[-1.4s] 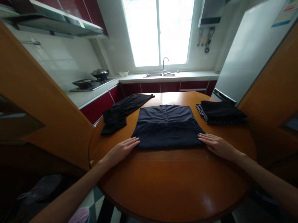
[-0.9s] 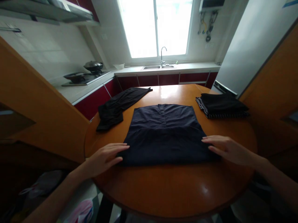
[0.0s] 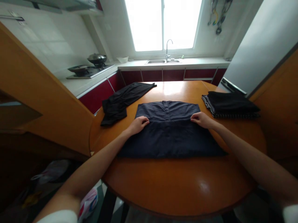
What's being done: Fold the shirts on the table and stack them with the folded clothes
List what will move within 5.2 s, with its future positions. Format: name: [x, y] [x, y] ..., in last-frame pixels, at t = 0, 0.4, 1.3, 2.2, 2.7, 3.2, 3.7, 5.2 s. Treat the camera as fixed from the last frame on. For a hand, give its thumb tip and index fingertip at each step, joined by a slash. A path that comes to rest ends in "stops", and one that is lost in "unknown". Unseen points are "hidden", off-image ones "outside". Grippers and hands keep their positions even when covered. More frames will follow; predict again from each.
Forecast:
navy blue shirt: [169, 129] [170, 124] [169, 130] [170, 130] [170, 129] [169, 130] [170, 130] [167, 122]
left hand: [149, 121]/[149, 122] [167, 145]/[172, 133] [123, 155]/[135, 150] [155, 120]/[151, 126] [166, 134]/[170, 123] [145, 132]/[145, 121] [128, 159]/[137, 146] [139, 109]/[138, 111]
right hand: [191, 119]/[192, 121] [178, 139]/[173, 127] [214, 155]/[204, 153] [185, 121]/[191, 125] [178, 127]/[176, 118] [192, 129]/[192, 119] [210, 160]/[200, 148] [190, 106]/[191, 106]

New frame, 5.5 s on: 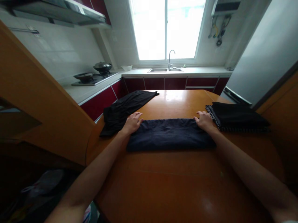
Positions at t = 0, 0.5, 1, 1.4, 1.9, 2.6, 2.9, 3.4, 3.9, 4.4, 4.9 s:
navy blue shirt: [170, 134] [169, 133] [171, 131] [170, 134] [170, 135] [174, 136] [175, 138] [173, 137] [173, 138] [171, 136] [173, 135]
left hand: [146, 119]/[146, 115] [157, 130]/[157, 122] [168, 133]/[169, 125] [150, 147]/[151, 134] [135, 150]/[147, 144] [128, 130]/[129, 127] [141, 120]/[139, 120] [154, 121]/[154, 116] [173, 132]/[172, 123] [151, 125]/[148, 119] [172, 151]/[171, 136]
right hand: [194, 116]/[194, 113] [182, 126]/[183, 119] [172, 133]/[171, 125] [195, 138]/[195, 129] [204, 147]/[195, 140] [223, 129]/[221, 129] [209, 118]/[209, 117] [194, 120]/[196, 117] [174, 132]/[175, 122] [194, 124]/[197, 119] [172, 146]/[173, 135]

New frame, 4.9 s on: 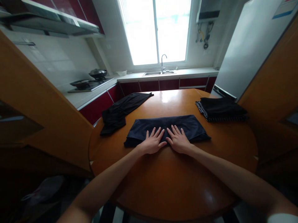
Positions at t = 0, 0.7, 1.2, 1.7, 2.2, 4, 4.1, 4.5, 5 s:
navy blue shirt: [166, 129] [166, 131] [167, 130] [168, 131] [169, 131] [180, 127] [178, 127] [162, 130] [159, 133]
left hand: [167, 142]/[165, 130] [145, 147]/[146, 135] [169, 128]/[170, 122] [168, 128]/[170, 122] [173, 132]/[172, 124] [180, 126]/[177, 118] [178, 125]/[176, 119] [150, 121]/[152, 120] [148, 124]/[150, 120]
right hand: [166, 139]/[167, 129] [189, 136]/[193, 127] [171, 130]/[169, 123] [167, 139]/[170, 129] [188, 120]/[191, 117] unknown

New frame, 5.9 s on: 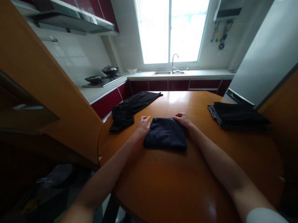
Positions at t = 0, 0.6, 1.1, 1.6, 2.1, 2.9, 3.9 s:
navy blue shirt: [166, 133] [167, 134] [168, 133] [167, 132] [166, 133] [164, 131] [159, 150]
left hand: [153, 123]/[154, 117] [163, 127]/[159, 120] [162, 127]/[159, 120] [160, 126]/[159, 120] [160, 126]/[159, 120] [184, 155]/[189, 142] [193, 189]/[192, 166]
right hand: [174, 117]/[174, 118] [174, 117]/[174, 118] [181, 114]/[181, 114] [158, 151]/[160, 138] [173, 122]/[175, 117] [180, 119]/[177, 118] [176, 137]/[179, 138]

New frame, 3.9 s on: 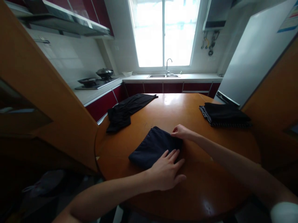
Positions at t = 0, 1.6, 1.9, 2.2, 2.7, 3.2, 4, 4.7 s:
navy blue shirt: [155, 147] [217, 97] [226, 97] [226, 106] [224, 109] [222, 108] [224, 110] [224, 110]
left hand: [186, 178]/[185, 159] [203, 102]/[200, 100] [209, 98]/[206, 96] [211, 101]/[207, 100] [212, 103]/[207, 101] [213, 103]/[208, 100] [172, 120]/[172, 117] [163, 127]/[165, 123]

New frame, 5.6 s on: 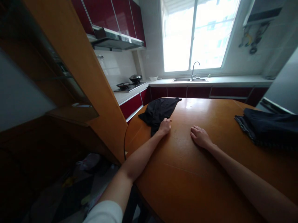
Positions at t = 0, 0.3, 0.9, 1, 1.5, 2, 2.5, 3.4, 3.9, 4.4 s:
black shirt with white-striped sleeves: [158, 111] [165, 112] [167, 115] [167, 115] [165, 121] [175, 122] [185, 122] [186, 127] [187, 129] [188, 162]
left hand: [169, 125]/[172, 122] [186, 129]/[191, 128] [156, 120]/[154, 116] [156, 120]/[154, 116] [155, 113]/[156, 111] [190, 137]/[195, 134] [170, 122]/[171, 120] [164, 120]/[166, 119] [172, 130]/[175, 129] [172, 128]/[171, 130]
right hand: [192, 133]/[190, 129] [192, 129]/[190, 125] [183, 142]/[178, 133] [183, 142]/[178, 133] [174, 150]/[169, 146] [192, 124]/[187, 125] [212, 120]/[209, 121] [218, 125]/[217, 121] [213, 132]/[211, 130] [196, 127]/[197, 129]

